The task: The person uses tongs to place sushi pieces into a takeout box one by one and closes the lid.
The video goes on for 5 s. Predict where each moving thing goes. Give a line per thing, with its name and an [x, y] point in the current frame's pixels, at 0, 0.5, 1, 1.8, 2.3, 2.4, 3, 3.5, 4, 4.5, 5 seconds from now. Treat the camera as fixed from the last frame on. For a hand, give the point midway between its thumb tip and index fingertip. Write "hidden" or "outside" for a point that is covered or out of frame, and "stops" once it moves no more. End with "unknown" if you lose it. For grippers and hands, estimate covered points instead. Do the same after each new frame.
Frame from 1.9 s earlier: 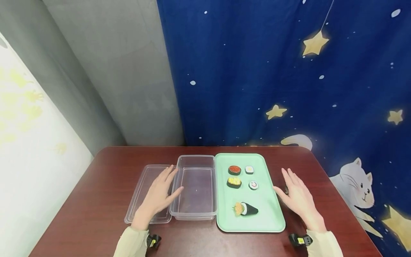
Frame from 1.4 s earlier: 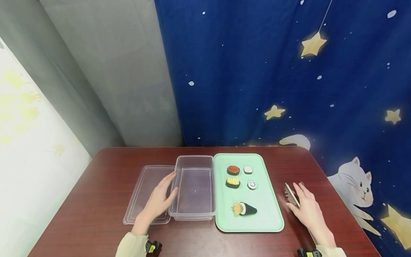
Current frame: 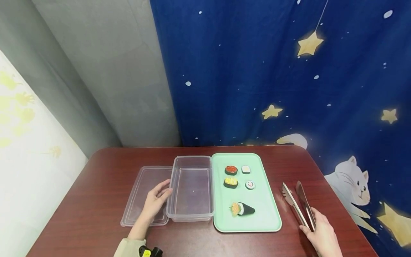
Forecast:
metal tongs: [304, 213] [306, 213] [302, 202] [269, 175] [258, 172] [256, 172] [253, 171] [253, 170] [248, 162] [236, 157] [219, 159]
red roe sushi: [231, 170] [231, 170] [231, 170] [231, 170] [231, 170] [231, 170] [231, 170] [231, 169] [226, 162] [214, 156] [198, 159]
right hand: [304, 219] [309, 221] [304, 208] [272, 181] [260, 175] [258, 175] [254, 174] [254, 173] [251, 166] [239, 160] [222, 160]

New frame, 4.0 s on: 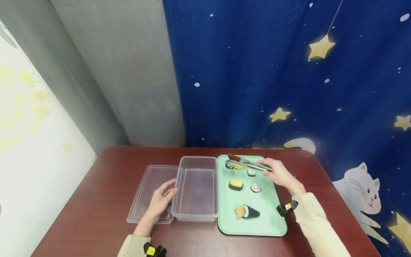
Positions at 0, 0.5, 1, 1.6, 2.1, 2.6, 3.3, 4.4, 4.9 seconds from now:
metal tongs: [254, 165] [244, 159] [226, 160] [214, 165] [210, 166] [210, 167] [215, 166] [249, 164] [263, 168]
red roe sushi: [232, 163] [220, 157] [204, 160] [193, 167] [191, 170] [191, 172] stops
right hand: [257, 168] [245, 162] [227, 162] [213, 165] [210, 166] [208, 167] [214, 165] [248, 165] [264, 171]

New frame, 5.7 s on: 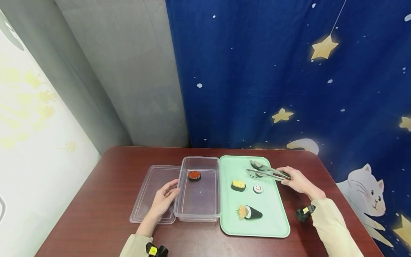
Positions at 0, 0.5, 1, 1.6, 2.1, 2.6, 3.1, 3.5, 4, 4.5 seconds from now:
metal tongs: [274, 173] [274, 174] [275, 172] [268, 165] [253, 161] [237, 160] [231, 162] [227, 164] [224, 164] [222, 165]
square sushi roll with pale green center: [254, 173] [254, 172] [254, 169] [245, 161] [230, 157] [214, 159] [208, 164] [207, 168] [207, 170] [207, 172]
right hand: [276, 177] [276, 177] [276, 175] [268, 168] [253, 163] [237, 163] [228, 163] [226, 164] [224, 162] [222, 164]

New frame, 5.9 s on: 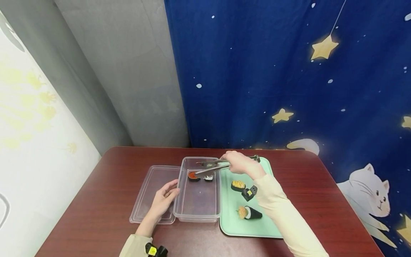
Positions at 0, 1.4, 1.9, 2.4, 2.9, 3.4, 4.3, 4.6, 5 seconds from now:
metal tongs: [224, 165] [256, 175] [261, 181] [263, 185] [263, 187] [264, 186] [261, 179] [259, 173] [250, 172]
yellow corn sushi: [238, 186] [238, 186] [238, 186] [238, 186] [238, 185] [238, 185] [236, 177] [233, 172] [223, 171]
right hand: [223, 164] [253, 175] [259, 182] [262, 185] [263, 188] [263, 188] [261, 180] [259, 175] [249, 172]

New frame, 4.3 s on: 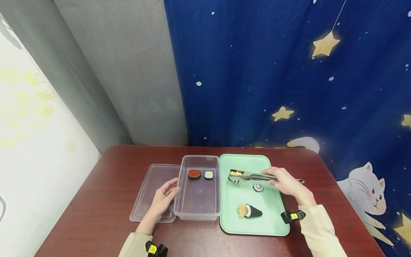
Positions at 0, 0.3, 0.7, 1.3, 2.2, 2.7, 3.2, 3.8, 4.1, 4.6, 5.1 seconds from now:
metal tongs: [262, 177] [260, 172] [251, 170] [233, 168] [216, 177] [215, 178] [216, 178] [219, 174] [227, 172] [246, 171] [268, 174]
yellow corn sushi: [236, 176] [234, 170] [224, 169] [207, 171] [192, 184] [193, 186] stops
right hand: [262, 178] [259, 173] [250, 170] [232, 169] [214, 177] [214, 178] [214, 178] [216, 174] [225, 172] [244, 172] [266, 175]

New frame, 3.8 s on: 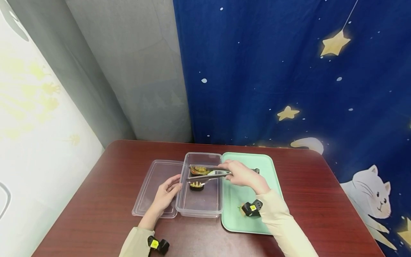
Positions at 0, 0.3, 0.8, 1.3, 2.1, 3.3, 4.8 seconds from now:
metal tongs: [222, 172] [230, 171] [249, 170] [272, 173] [287, 187] [287, 190] [263, 170]
round sushi roll with pink center: [260, 187] [260, 187] [260, 187] [260, 187] [260, 187] [261, 184] [235, 163]
right hand: [219, 172] [228, 171] [247, 171] [270, 175] [286, 188] [287, 192] [262, 172]

